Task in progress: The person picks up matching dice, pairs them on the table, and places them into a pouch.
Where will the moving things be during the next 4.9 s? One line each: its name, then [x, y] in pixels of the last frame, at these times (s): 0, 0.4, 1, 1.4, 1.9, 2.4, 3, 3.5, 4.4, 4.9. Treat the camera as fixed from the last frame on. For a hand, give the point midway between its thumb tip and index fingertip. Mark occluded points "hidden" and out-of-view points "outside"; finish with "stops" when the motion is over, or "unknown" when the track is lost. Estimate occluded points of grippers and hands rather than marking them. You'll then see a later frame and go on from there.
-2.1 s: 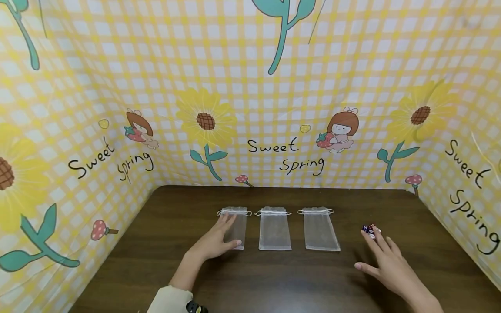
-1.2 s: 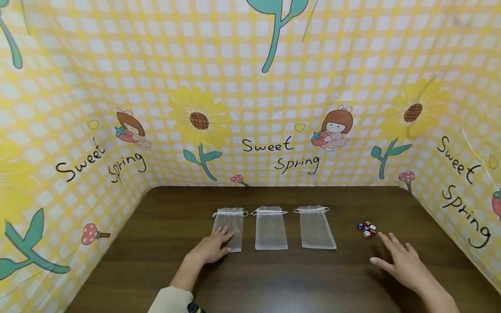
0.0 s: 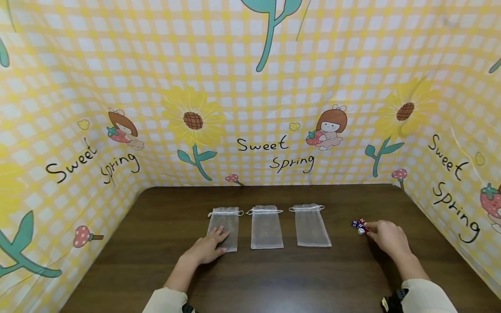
red die with white pips: [366, 230] [366, 228] [341, 238] [320, 255] [302, 279] stops
red die with white pips: [361, 222] [361, 222] [361, 222] [361, 222] [361, 222] [361, 222] [361, 222] [362, 221] [361, 220] [349, 226]
right hand: [356, 229] [355, 228] [330, 238] [309, 255] [292, 278] [293, 279] [340, 221] [353, 220] [350, 218] [340, 226]

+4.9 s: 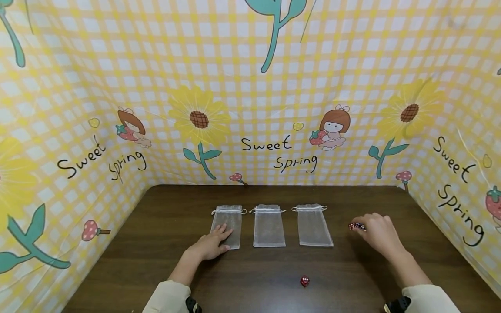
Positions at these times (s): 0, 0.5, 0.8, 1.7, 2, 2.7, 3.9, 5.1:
red die with white pips: [352, 226] [334, 240] [327, 253] [311, 276] stops
sheer white drawstring pouch: [227, 228] [227, 228] [227, 228] [227, 228] [227, 228] [228, 229] [264, 230] [289, 231]
right hand: [342, 226] [325, 240] [317, 252] [301, 275] [301, 275] [301, 266] [277, 245] [294, 230]

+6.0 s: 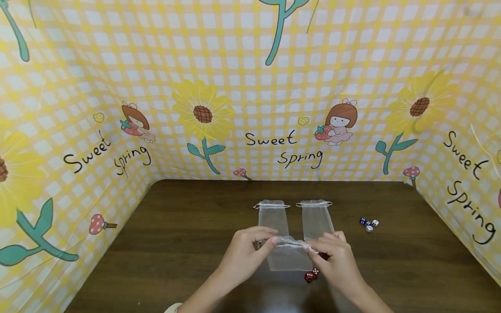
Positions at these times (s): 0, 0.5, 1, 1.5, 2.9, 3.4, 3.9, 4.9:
red die with white pips: [315, 272] [315, 272] [315, 272] [315, 272] [322, 223] [298, 231] [286, 239] [269, 263]
sheer white drawstring pouch: [288, 253] [284, 263] [280, 260] [279, 257] [280, 262] [282, 263] [280, 264] [274, 252]
left hand: [271, 240] [268, 240] [265, 235] [262, 233] [266, 238] [268, 238] [271, 238] [263, 232]
right hand: [293, 245] [292, 248] [302, 251] [307, 266] [310, 222] [289, 231] [276, 238] [301, 246]

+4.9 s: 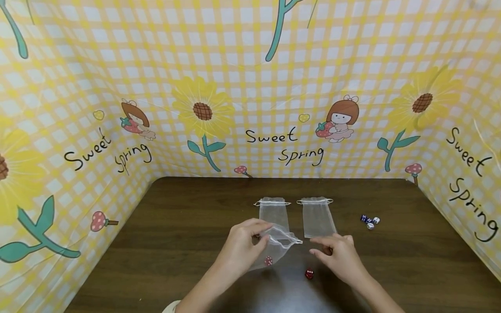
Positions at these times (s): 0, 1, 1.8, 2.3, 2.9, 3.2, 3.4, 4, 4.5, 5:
red die with white pips: [309, 274] [309, 274] [320, 251] [323, 221] [314, 217] [306, 220] [297, 226] [288, 238] [271, 270] [275, 270]
red die with white pips: [268, 261] [272, 264] [271, 265] [273, 266] [274, 269] [276, 270] [276, 271] [276, 271] [275, 267] [281, 266]
sheer white drawstring pouch: [273, 250] [272, 251] [272, 253] [274, 254] [276, 256] [277, 257] [277, 258] [277, 259] [280, 256] [281, 256]
left hand: [262, 229] [261, 230] [263, 232] [265, 233] [267, 235] [268, 236] stops
right hand: [301, 244] [297, 272] [308, 249] [313, 222] [307, 218] [297, 220] [289, 226] [279, 237] [297, 222] [294, 245]

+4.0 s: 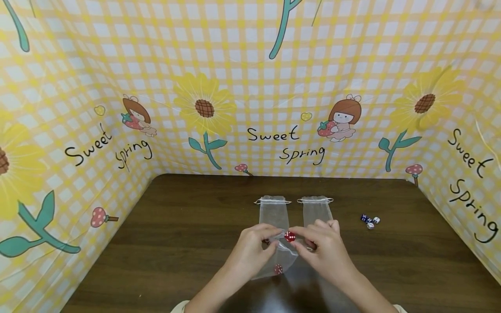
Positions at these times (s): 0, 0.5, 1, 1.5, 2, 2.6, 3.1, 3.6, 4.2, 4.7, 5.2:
red die with white pips: [290, 237] [273, 268] [276, 268] [285, 271] [300, 259] [303, 257] [299, 257] [299, 251] [296, 248] [293, 248] [291, 250]
red die with white pips: [278, 270] [276, 265] [282, 265] [290, 267] [306, 257] [308, 254] [305, 253] [304, 250] [302, 247] [299, 249] [297, 249]
sheer white drawstring pouch: [279, 257] [281, 255] [283, 255] [283, 257] [293, 246] [296, 243] [295, 244] [295, 240] [294, 238] [292, 238] [289, 238]
left hand: [272, 235] [272, 236] [273, 235] [271, 236] [263, 236] [260, 228] [254, 227] [249, 225] [243, 223] [239, 221] [238, 219]
right hand: [280, 235] [299, 221] [295, 243] [301, 240] [312, 228] [321, 224] [329, 220] [337, 217] [337, 219] [336, 222] [330, 215]

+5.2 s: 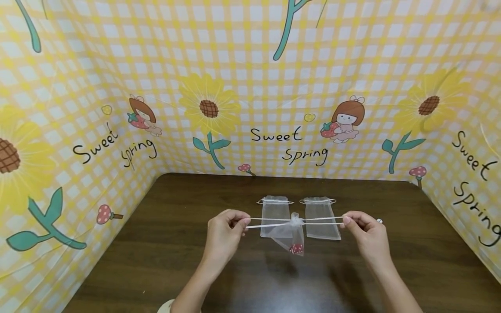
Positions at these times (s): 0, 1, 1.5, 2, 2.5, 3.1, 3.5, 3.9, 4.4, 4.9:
red die with white pips: [294, 250] [241, 233] [235, 231] [230, 224] stops
red die with white pips: [299, 249] [245, 232] [239, 229] [234, 228] stops
sheer white drawstring pouch: [291, 237] [235, 222] [229, 215] [231, 214] stops
left hand: [241, 218] [189, 208] [189, 196] [204, 199] [209, 208] [243, 195] [270, 205] [274, 217] unknown
right hand: [332, 216] [268, 202] [257, 198] [248, 205] [245, 209] [295, 192] [323, 205] [329, 212] [354, 214] [366, 225]

